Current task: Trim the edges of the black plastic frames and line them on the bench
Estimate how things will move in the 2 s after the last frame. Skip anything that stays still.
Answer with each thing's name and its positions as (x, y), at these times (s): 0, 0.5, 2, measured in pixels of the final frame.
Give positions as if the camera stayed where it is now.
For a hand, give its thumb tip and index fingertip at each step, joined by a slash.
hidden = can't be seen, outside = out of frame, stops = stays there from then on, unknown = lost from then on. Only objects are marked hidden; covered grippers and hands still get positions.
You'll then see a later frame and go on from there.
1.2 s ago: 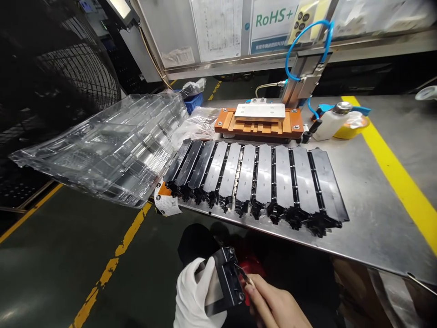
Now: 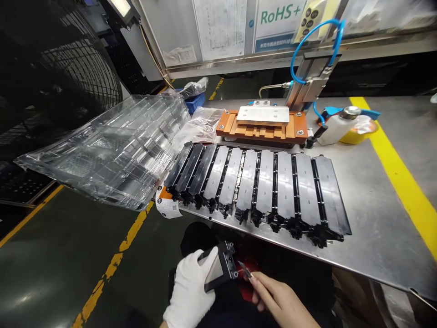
black plastic frame: (213, 267) (202, 265) (203, 267)
metal trimming knife: (250, 276) (248, 289) (253, 272)
left hand: (201, 280)/(214, 249) (199, 266)/(223, 245) (198, 280)/(227, 263)
right hand: (251, 277)/(246, 291) (239, 272)/(237, 285) (255, 272)/(244, 259)

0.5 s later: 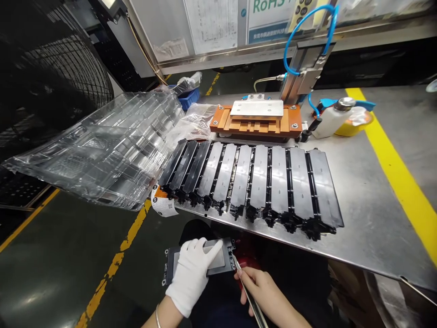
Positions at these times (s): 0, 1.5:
metal trimming knife: (244, 283) (249, 266)
left hand: (196, 263)/(219, 241) (194, 276)/(223, 259)
right hand: (235, 267)/(233, 279) (251, 267)/(240, 255)

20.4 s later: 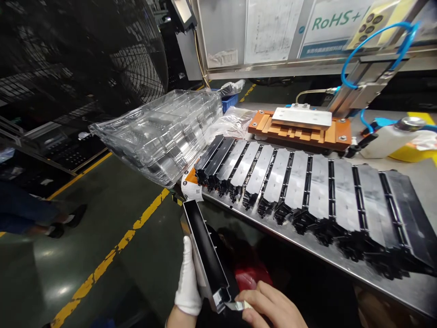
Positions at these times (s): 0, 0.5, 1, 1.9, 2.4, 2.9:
black plastic frame: (206, 253) (201, 265) (219, 271) (229, 278) (227, 283) hidden
metal trimming knife: hidden (249, 262) (239, 299) (243, 273) (243, 262) (252, 252)
left hand: (189, 239)/(195, 232) (189, 242)/(204, 242) (204, 250)/(219, 246) (222, 264)/(232, 263) (220, 275)/(232, 274) unknown

